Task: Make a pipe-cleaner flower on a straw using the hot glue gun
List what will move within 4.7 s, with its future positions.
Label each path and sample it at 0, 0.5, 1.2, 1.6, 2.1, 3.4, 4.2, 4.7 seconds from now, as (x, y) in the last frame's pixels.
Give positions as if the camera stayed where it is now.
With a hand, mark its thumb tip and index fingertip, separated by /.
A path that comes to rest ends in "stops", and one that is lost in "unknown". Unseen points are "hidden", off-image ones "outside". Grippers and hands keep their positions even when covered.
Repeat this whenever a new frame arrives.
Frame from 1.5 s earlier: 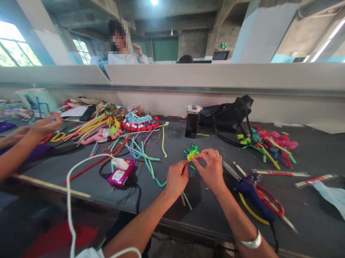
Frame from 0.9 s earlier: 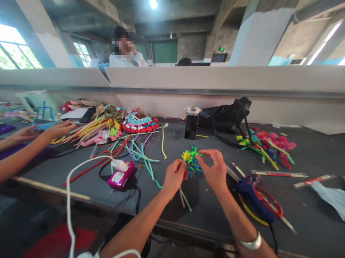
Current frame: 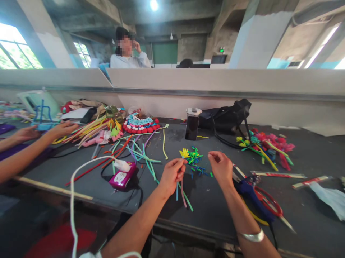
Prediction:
yellow pipe-cleaner flower on blue straw: (183, 159) (178, 157) (182, 158) (184, 159) (185, 162) (175, 161) (180, 163) (183, 164)
left hand: (185, 160)/(187, 163) (181, 158)/(182, 161) (185, 160)/(185, 162) (188, 160)/(187, 164) (193, 166)/(190, 168) (185, 165)/(182, 165) (189, 168)/(186, 170) (187, 164)/(190, 168)
right hand: (209, 155)/(208, 155) (199, 155)/(196, 155) (203, 156)/(202, 158) (197, 163)/(195, 161) (194, 167)/(193, 162) (202, 163)/(201, 168) (196, 166)/(193, 166) (199, 164)/(195, 162)

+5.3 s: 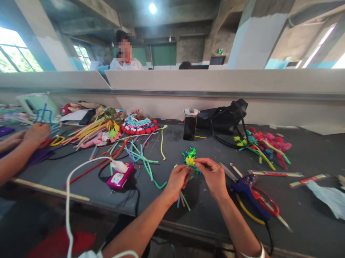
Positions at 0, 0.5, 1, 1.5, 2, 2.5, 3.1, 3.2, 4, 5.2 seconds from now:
yellow pipe-cleaner flower on blue straw: (188, 166) (189, 166) (186, 164) (181, 163) (183, 163) (189, 166) (190, 166) (190, 166) (190, 166) (186, 165)
left hand: (191, 168)/(193, 172) (194, 169)/(196, 175) (188, 166)/(191, 169) (190, 164)/(187, 168) (185, 163)/(188, 169) (191, 168)/(194, 173) (194, 168)/(197, 174) (194, 168)/(197, 174) (194, 168)/(197, 174) (189, 164)/(189, 162)
right hand: (197, 164)/(195, 162) (196, 163)/(195, 163) (201, 161)/(200, 159) (192, 166)/(192, 165) (193, 167)/(192, 163) (196, 164)/(196, 163) (197, 163)/(196, 163) (197, 163)/(196, 163) (197, 163)/(197, 162) (186, 173)/(184, 177)

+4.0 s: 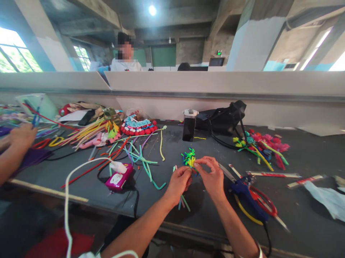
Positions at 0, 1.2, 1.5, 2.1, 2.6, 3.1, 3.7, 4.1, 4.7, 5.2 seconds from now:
yellow pipe-cleaner flower on blue straw: (189, 167) (185, 166) (183, 168) (184, 170) (186, 168) (186, 168) (192, 167) (193, 167) (197, 167) (196, 168)
left hand: (193, 169)/(196, 175) (188, 165)/(187, 163) (186, 164)/(186, 165) (184, 165)/(187, 166) (188, 166)/(191, 168) (188, 167)/(189, 169) (188, 164)/(188, 161) (183, 161)/(184, 167) (162, 155)/(158, 167) (171, 157)/(173, 161)
right hand: (196, 164)/(196, 163) (184, 174)/(182, 178) (184, 175)/(183, 181) (185, 177)/(184, 182) (186, 175)/(183, 179) (187, 174)/(184, 179) (193, 171)/(191, 176) (194, 172)/(192, 175) (198, 171)/(195, 175) (199, 172)/(196, 176)

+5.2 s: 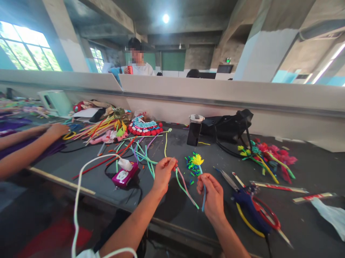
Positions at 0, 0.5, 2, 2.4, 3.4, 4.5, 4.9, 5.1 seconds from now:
yellow pipe-cleaner flower on blue straw: (201, 171) (200, 172) (200, 171) (201, 171) (196, 172) (187, 173) (192, 174) (192, 174)
left hand: (177, 159)/(178, 163) (179, 163)/(179, 160) (171, 158)/(166, 169) (170, 157)/(162, 167) (172, 161)/(170, 158) (191, 173)/(191, 174) (194, 177)/(195, 182) (194, 178)/(195, 182)
right hand: (202, 176)/(200, 180) (201, 177)/(199, 182) (201, 176)/(199, 181) (202, 176)/(200, 182) (196, 177)/(195, 177) (203, 176)/(201, 171) (200, 177)/(198, 172) (200, 177)/(198, 175)

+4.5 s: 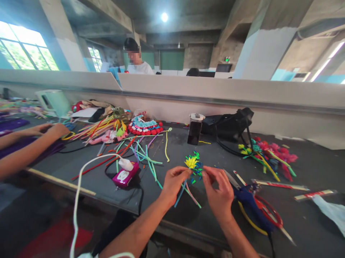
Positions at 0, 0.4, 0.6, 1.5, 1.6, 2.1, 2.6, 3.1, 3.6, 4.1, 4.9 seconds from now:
yellow pipe-cleaner flower on blue straw: (189, 172) (194, 173) (194, 173) (190, 175) (190, 175) (219, 171) (262, 165) (252, 177) stops
light green straw with tipped end: (192, 198) (192, 198) (192, 198) (192, 198) (192, 198) (192, 198) (194, 198) (187, 195) (185, 211) (173, 209) (168, 208)
left hand: (193, 172)/(193, 173) (196, 176)/(197, 181) (196, 177)/(197, 181) (193, 172)/(194, 172) (193, 172)/(193, 171) (196, 174)/(194, 184) (195, 181)/(188, 194) (195, 186)/(198, 189) (179, 170)/(177, 168) (179, 170)/(178, 173) (179, 169)/(178, 172)
right hand: (205, 175)/(203, 169) (202, 176)/(200, 171) (202, 176)/(200, 174) (200, 176)/(200, 174) (197, 178)/(195, 177) (217, 173)/(217, 183) (258, 162)/(266, 168) (209, 217)/(203, 216) (212, 219)/(206, 215) (209, 215)/(204, 213) (245, 202)/(254, 196)

